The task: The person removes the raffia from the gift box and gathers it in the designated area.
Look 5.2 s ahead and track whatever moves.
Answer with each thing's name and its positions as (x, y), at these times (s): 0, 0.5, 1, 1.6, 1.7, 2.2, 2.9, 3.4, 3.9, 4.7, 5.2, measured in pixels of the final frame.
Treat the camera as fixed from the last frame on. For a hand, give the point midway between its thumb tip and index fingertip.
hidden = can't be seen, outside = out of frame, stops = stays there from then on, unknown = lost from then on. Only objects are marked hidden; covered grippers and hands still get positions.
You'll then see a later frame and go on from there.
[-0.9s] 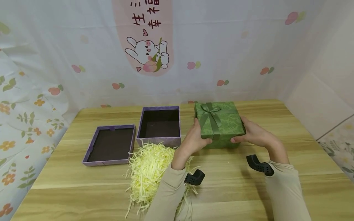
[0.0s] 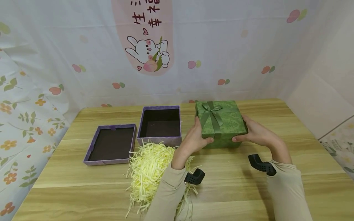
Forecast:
green gift box lid with ribbon bow: (221, 118) (221, 118) (222, 118) (222, 117) (222, 117) (223, 116) (223, 112) (224, 109) (224, 108) (224, 105) (224, 104)
right hand: (236, 125) (238, 124) (238, 124) (238, 125) (238, 124) (238, 123) (239, 117) (239, 117) (240, 115) (249, 111) (254, 105)

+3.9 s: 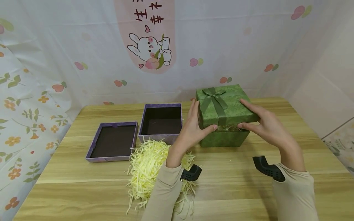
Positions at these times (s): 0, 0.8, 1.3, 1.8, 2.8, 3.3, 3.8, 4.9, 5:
green gift box lid with ribbon bow: (226, 106) (227, 103) (226, 101) (223, 102) (217, 105) (222, 110) (226, 104) (283, 116) (286, 117)
left hand: (210, 111) (211, 111) (206, 109) (200, 107) (187, 113) (190, 98) (201, 106) (266, 119) (270, 121)
right hand: (242, 113) (251, 109) (256, 103) (259, 102) (253, 112) (255, 112) (258, 109) (320, 116) (324, 117)

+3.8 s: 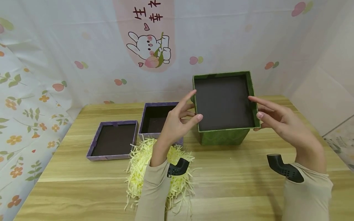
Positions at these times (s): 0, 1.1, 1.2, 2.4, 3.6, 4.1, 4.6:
green gift box lid with ribbon bow: (225, 102) (279, 115) (283, 116) (280, 125) (269, 124) stops
left hand: (201, 104) (266, 117) (270, 119) (267, 133) (270, 142) (273, 140) (238, 114)
right hand: (258, 107) (321, 114) (325, 115) (306, 127) (296, 128) (294, 128) (292, 128)

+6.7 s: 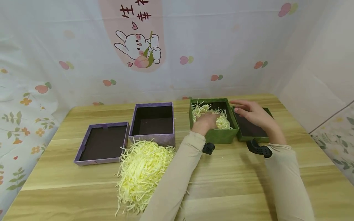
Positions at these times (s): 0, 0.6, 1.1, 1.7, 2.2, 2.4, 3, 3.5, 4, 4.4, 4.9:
right hand: (234, 105) (229, 108) (230, 108) (229, 109) (230, 109) (229, 109) (229, 102) stops

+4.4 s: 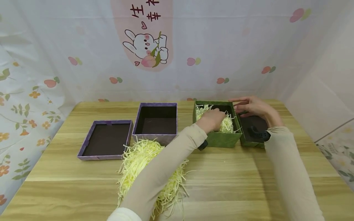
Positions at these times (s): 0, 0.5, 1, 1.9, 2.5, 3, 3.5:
bunch of pale yellow raffia: (216, 120) (216, 119) (218, 118) (228, 129) (227, 154) (221, 177) (218, 176)
left hand: (225, 122) (227, 122) (228, 119) (237, 126) (233, 151) (228, 178) (234, 180)

